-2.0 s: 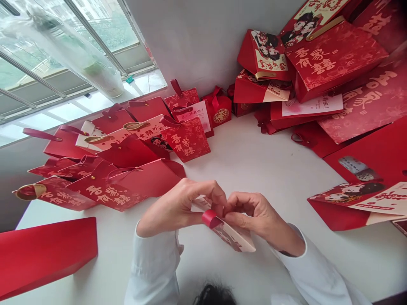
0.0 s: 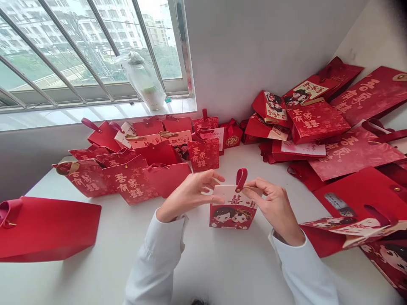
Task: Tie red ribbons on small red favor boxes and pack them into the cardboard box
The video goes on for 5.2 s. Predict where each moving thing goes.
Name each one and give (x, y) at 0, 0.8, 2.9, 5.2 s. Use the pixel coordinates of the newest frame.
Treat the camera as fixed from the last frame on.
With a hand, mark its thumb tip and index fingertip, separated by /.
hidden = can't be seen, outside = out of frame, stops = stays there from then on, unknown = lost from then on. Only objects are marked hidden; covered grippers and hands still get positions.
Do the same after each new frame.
cartoon couple favor box with red loop: (233, 209) (247, 231) hidden hidden
bride and groom favor box with gold loop: (179, 145) (179, 145) hidden (197, 145)
left hand: (229, 199)/(226, 184) (238, 193)/(229, 202) unknown
right hand: (242, 188)/(241, 194) (257, 191)/(252, 196) unknown

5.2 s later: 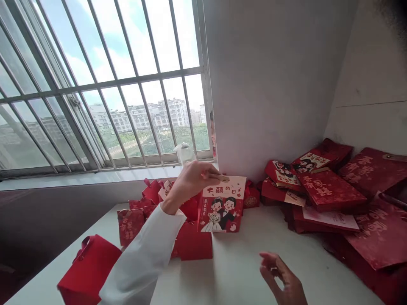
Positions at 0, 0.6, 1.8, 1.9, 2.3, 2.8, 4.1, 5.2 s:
bride and groom favor box with gold loop: (221, 205) (264, 286) (265, 296) (266, 300) (273, 291) (273, 288) (258, 297) outside
left hand: (221, 182)/(220, 179) (258, 259)/(257, 263) (275, 287)/(259, 276) outside/(268, 278) outside outside (269, 298)/(255, 292) outside
right hand: (262, 265)/(259, 257) (278, 270)/(274, 270) (284, 292)/(281, 277) (289, 293)/(280, 286) outside/(277, 298) outside/(277, 298) outside (269, 304)/outside

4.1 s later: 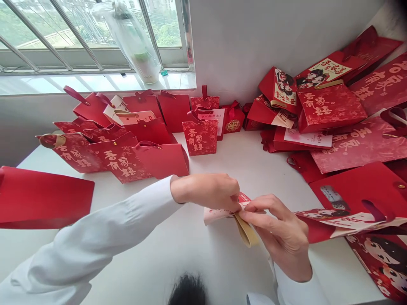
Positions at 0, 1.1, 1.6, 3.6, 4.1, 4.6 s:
bride and groom favor box with gold loop: (226, 210) (227, 236) (226, 239) (231, 265) hidden hidden
left hand: (235, 208)/(223, 208) (232, 228)/(229, 223) (232, 228)/(228, 226) (229, 237)/(234, 246) unknown
right hand: (256, 216)/(239, 219) (236, 216)/(241, 227) (233, 214)/(235, 225) unknown

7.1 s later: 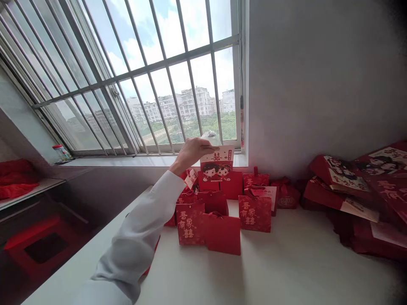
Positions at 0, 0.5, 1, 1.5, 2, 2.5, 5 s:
cartoon couple favor box with gold loop: (217, 164) outside outside outside outside outside hidden
left hand: (215, 151)/(212, 154) (348, 300)/outside outside outside outside outside unknown

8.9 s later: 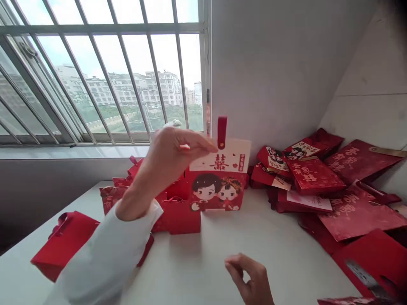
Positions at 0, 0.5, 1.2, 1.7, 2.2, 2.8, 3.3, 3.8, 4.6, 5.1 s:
cartoon couple favor box with red loop: (219, 176) (252, 250) (251, 248) (250, 255) (250, 253) (250, 256) (250, 254) (252, 256) (262, 275) (262, 274)
left hand: (211, 150)/(215, 150) (244, 237)/(241, 223) (254, 253)/(253, 258) (245, 260)/(251, 259) (249, 271)/(261, 267) (240, 262)/(247, 253) (247, 255)/(242, 262) (249, 253)/(251, 268) (254, 263)/(253, 275) (251, 265)/(254, 278)
right hand: (240, 261)/(237, 266) (273, 248)/(274, 233) (268, 260)/(259, 252) (268, 272)/(259, 261) (266, 271)/(259, 262) (261, 252)/(250, 258) (256, 257)/(255, 265) (259, 259)/(261, 272) (253, 262)/(254, 271) (257, 256)/(255, 272)

